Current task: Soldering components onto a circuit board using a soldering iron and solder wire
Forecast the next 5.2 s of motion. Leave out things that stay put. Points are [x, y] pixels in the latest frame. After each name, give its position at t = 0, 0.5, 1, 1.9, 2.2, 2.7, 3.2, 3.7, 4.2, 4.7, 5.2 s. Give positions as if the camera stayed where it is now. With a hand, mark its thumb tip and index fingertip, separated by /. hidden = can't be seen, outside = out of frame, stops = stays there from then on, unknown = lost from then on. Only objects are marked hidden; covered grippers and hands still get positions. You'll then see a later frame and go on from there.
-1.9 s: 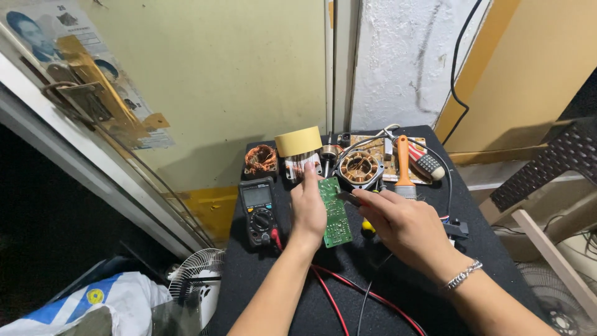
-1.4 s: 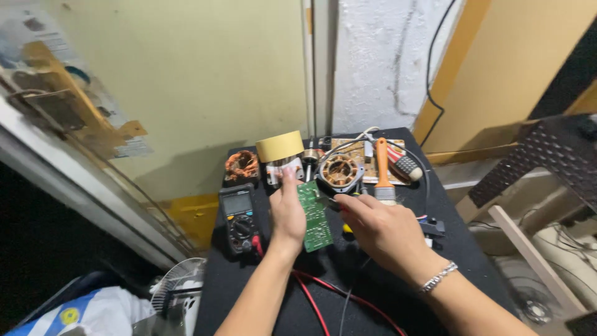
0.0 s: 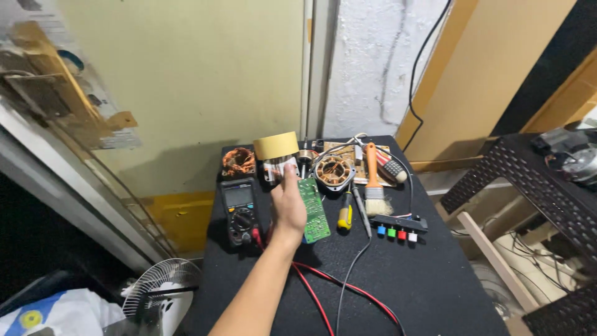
red utility knife: hidden hidden hidden [428, 194] [410, 189] [400, 183] [405, 190] [410, 186] stops
left hand: [291, 166]/[310, 183] [291, 168]/[311, 186] [288, 165]/[312, 181] [278, 167]/[308, 189] [284, 166]/[311, 187] [296, 165]/[321, 190] [300, 166]/[320, 192] [306, 168]/[324, 197] [306, 168]/[326, 198] [306, 167]/[325, 196] [309, 170]/[324, 203]

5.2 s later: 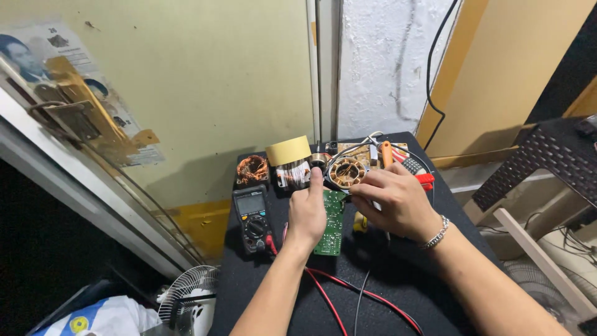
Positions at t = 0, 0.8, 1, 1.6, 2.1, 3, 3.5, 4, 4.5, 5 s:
red utility knife: [423, 182] [421, 189] [423, 190] [422, 197] [425, 200] [421, 213] [422, 213] [424, 213] [429, 213] [428, 210]
left hand: [316, 172]/[335, 204] [314, 172]/[336, 206] [312, 174]/[333, 205] [311, 169]/[330, 197] [310, 168]/[329, 195] [303, 170]/[333, 197] [302, 170]/[330, 192] [304, 170]/[330, 194] stops

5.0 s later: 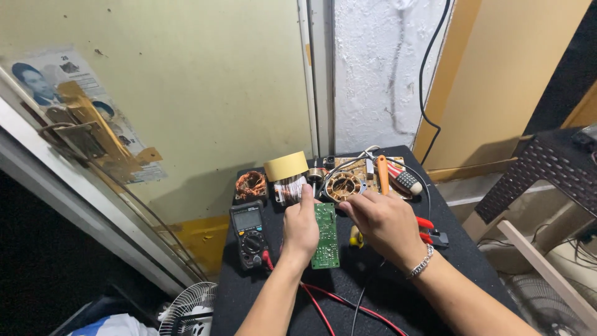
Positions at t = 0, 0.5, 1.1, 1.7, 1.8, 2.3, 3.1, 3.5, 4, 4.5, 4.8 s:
green circuit board: [325, 235] [323, 237] [320, 235] [321, 213] [318, 207] [326, 202] [340, 195] [329, 188] [317, 176] [319, 182] [322, 183]
red utility knife: [424, 227] [423, 226] [455, 221] [418, 233] [411, 235] [415, 228] [359, 218] [395, 206] [393, 189] [366, 216] [364, 226]
left hand: [304, 187]/[329, 213] [302, 188]/[325, 210] [302, 185]/[323, 208] [281, 187]/[295, 183] [278, 188]/[291, 182] [299, 183]/[311, 183] [319, 195]/[328, 191] [305, 190]/[314, 184] [306, 186]/[305, 172] [302, 186]/[307, 178] [303, 187]/[309, 181]
right hand: [345, 204]/[350, 207] [343, 207]/[346, 208] [336, 212]/[352, 216] [341, 216]/[350, 203] [333, 229]/[344, 202] [343, 224]/[345, 187] [353, 208]/[352, 166] [382, 183]/[390, 150] [373, 173]/[379, 177] [358, 198]/[366, 183] [377, 195]/[385, 189]

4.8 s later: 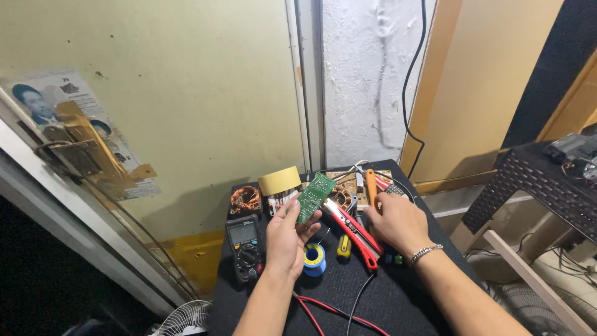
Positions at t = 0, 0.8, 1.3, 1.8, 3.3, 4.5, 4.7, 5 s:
green circuit board: [314, 197] [335, 197] [318, 198] [307, 195] [312, 193] [313, 194] [317, 196] [319, 197]
red utility knife: [354, 233] [354, 233] [354, 233] [354, 233] [337, 221] [376, 192] [401, 215] [375, 221]
orange-handled paintbrush: [372, 191] [370, 211] [395, 190] [357, 193] [375, 228] stops
left hand: [296, 202]/[302, 195] [325, 218]/[325, 198] [311, 214]/[309, 195] [305, 213]/[299, 197] [298, 207]/[300, 198] [299, 206]/[301, 199] [301, 205]/[304, 200] [306, 207]/[307, 199]
right hand: [367, 208]/[374, 202] [351, 205]/[345, 200] [374, 184]/[375, 174] [349, 218]/[348, 201] [328, 238]/[318, 203] [347, 208]/[349, 183] [365, 197]/[363, 198] [343, 204]/[346, 186]

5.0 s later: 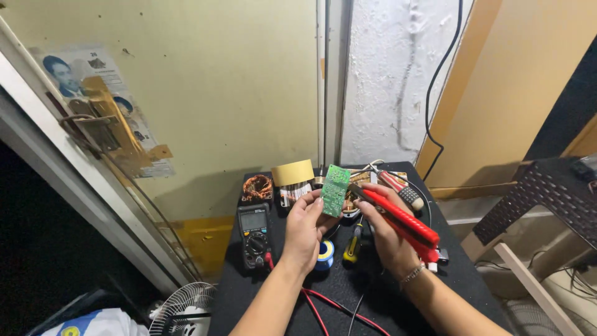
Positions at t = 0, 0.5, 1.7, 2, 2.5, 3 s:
red utility knife: [396, 217] [391, 205] [380, 208] [382, 207] stops
right hand: [360, 199]/[364, 182] [350, 192]/[348, 183] [338, 198]/[336, 189] [337, 197]/[335, 189] [339, 199]/[338, 189] [341, 197]/[341, 189]

